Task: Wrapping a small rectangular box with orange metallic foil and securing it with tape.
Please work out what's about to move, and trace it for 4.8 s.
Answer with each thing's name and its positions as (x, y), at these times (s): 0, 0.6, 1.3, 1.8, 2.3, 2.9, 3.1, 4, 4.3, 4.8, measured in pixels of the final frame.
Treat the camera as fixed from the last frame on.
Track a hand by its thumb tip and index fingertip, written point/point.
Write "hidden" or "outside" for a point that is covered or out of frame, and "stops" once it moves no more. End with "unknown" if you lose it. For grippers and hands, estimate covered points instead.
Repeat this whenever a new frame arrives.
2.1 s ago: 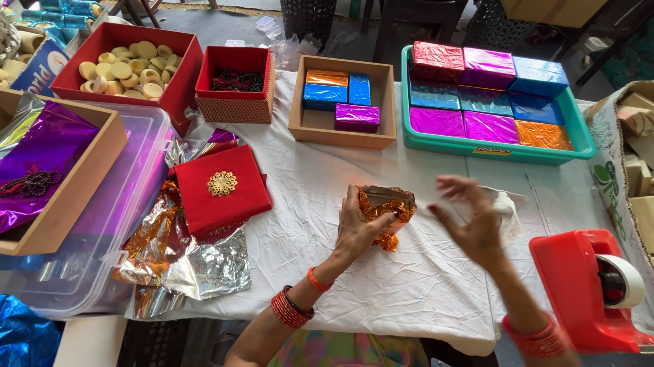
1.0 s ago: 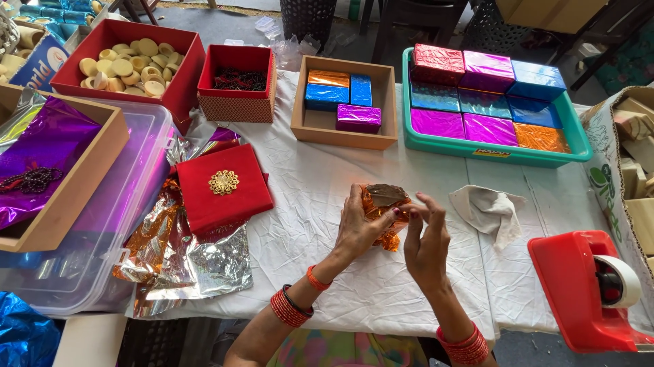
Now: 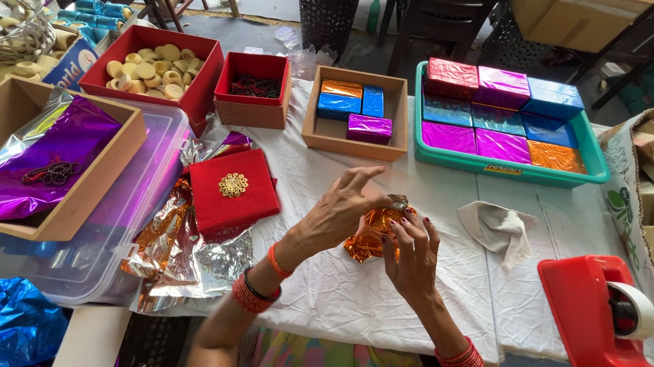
left hand: (370, 213)/(391, 201) (363, 198)/(365, 195) (382, 220)/(380, 188) (354, 209)/(368, 206) (373, 215)/(367, 205) (377, 213)/(364, 176) (378, 210)/(366, 173) (379, 221)/(375, 186) (377, 219)/(377, 202) (379, 220)/(376, 206)

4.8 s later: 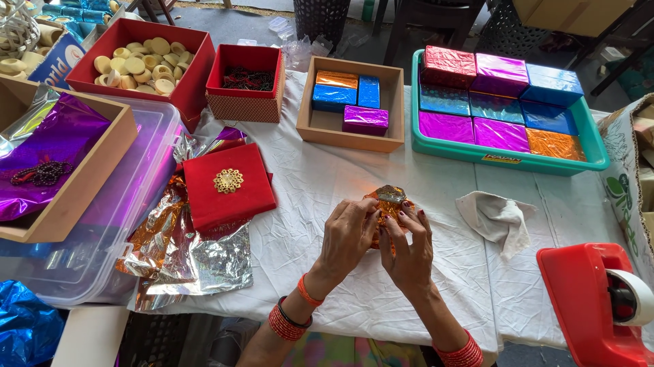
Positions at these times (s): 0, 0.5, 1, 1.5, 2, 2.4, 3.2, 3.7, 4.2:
box wrapped in loose orange foil: (385, 210) (385, 214) (392, 215) (391, 214) (387, 217) (384, 219) stops
left hand: (377, 213)/(373, 199) (374, 217)/(375, 198) (403, 249)/(408, 210) (400, 253)/(401, 216) (398, 237)/(401, 210) (386, 234)/(396, 213) (363, 229)/(364, 213) (371, 217)/(372, 206) (369, 225)/(380, 207)
right hand: (383, 231)/(388, 218) (389, 234)/(393, 218) (425, 237)/(444, 204) (423, 200)/(425, 179) (400, 204)/(395, 195) (399, 210)/(394, 199) (392, 233)/(387, 210) (398, 232)/(390, 209) (399, 229)/(390, 208)

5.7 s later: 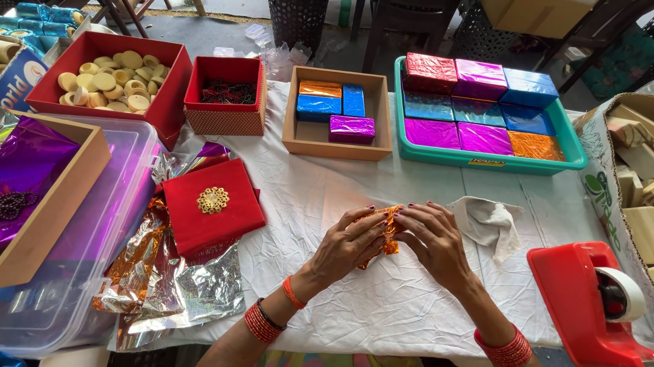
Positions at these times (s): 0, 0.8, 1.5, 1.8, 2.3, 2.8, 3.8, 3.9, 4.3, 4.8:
right hand: (397, 239)/(400, 215) (397, 236)/(399, 221) (578, 262)/(577, 249) outside outside/(648, 349) outside outside outside outside outside

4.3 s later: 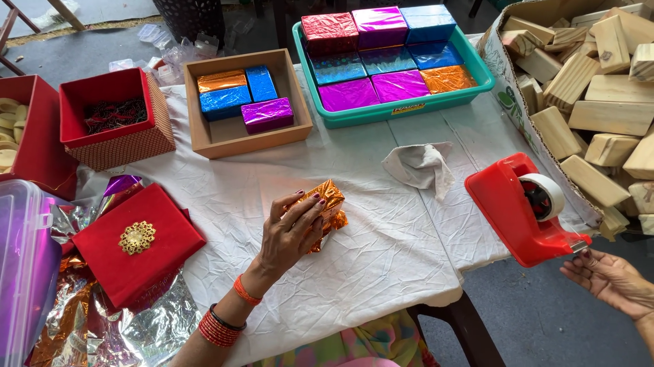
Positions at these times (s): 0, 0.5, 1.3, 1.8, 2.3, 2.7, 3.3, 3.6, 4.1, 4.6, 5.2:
box wrapped in loose orange foil: (322, 209) (325, 211) (321, 210) (315, 210) (313, 210) (313, 209) (312, 207) (310, 208) (302, 207) (307, 208) (311, 209)
piece of clear tape: (581, 251) hidden hidden (335, 202) (335, 199) (335, 197) (332, 193) (329, 203) (319, 210) (321, 209) (327, 199)
left hand: (322, 220)/(322, 204) (325, 219)/(322, 203) (326, 226)/(323, 206) (325, 223)/(321, 204) (327, 229)/(324, 208) (327, 228)/(323, 208) (324, 223)/(318, 198) (321, 223)/(302, 194) (316, 222)/(286, 186) (317, 222)/(304, 199) (321, 226)/(313, 213)
right hand: (585, 255)/(575, 251) (548, 271)/(543, 272) (367, 205)/(362, 204) (346, 196)/(342, 194) (345, 191)/(343, 190) (344, 190)/(340, 188) (340, 189)/(336, 186) (341, 204)/(336, 197) (336, 221)/(335, 213) (339, 217)/(336, 209) (346, 203)/(345, 196)

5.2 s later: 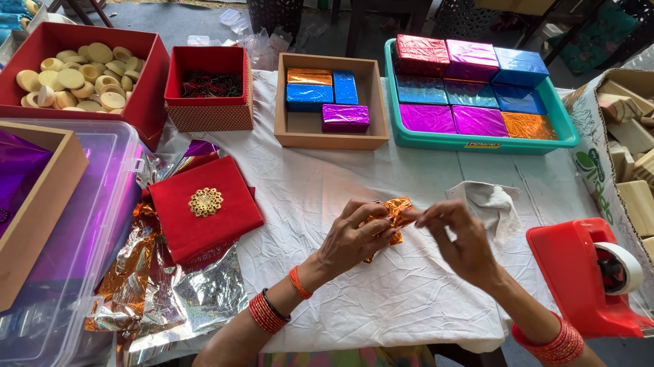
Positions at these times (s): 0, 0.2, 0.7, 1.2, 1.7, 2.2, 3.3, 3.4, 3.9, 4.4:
left hand: (394, 238)/(390, 224) (394, 238)/(390, 224) (397, 240)/(383, 235) (395, 239)/(386, 231) (395, 239)/(388, 229) (395, 240)/(386, 229) (395, 239)/(397, 222) (395, 240)/(396, 224) (396, 240)/(396, 226) (398, 238)/(409, 218)
right hand: (427, 222)/(429, 216) (435, 194)/(433, 188) (427, 192)/(423, 189) (424, 202)/(417, 203) (417, 206)/(414, 207) (409, 206)/(414, 208) (402, 209)/(419, 193) (404, 208)/(421, 192) (423, 209)/(432, 200) (417, 215)/(423, 204)

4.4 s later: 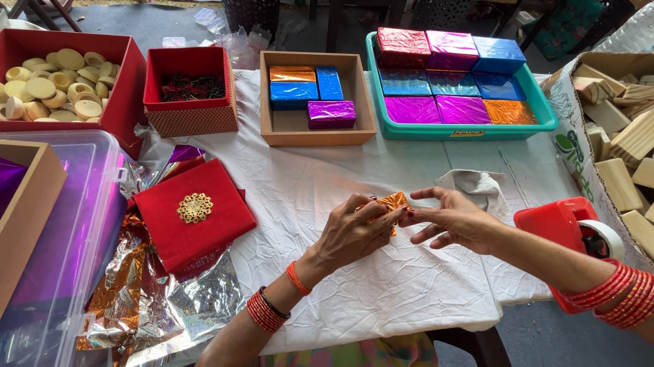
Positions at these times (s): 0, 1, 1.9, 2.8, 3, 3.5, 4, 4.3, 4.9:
box wrapped in loose orange foil: (386, 212) (387, 214) (382, 221) (388, 222) (384, 222) (375, 213) (375, 173) (387, 177) (401, 182)
left hand: (395, 231)/(405, 210) (393, 229)/(401, 208) (394, 236)/(384, 197) (376, 240)/(367, 215) (376, 237)/(355, 193) (365, 225)/(337, 183) (360, 191)/(364, 185) (377, 196)/(383, 194) (408, 290)/(414, 278)
right hand: (412, 207)/(417, 196) (424, 219)/(427, 184) (402, 235)/(395, 206) (513, 263)/(518, 244) (480, 255)/(483, 232) (403, 227)/(397, 190) (386, 238)/(387, 193) (395, 209)/(397, 197) (430, 186)/(422, 178)

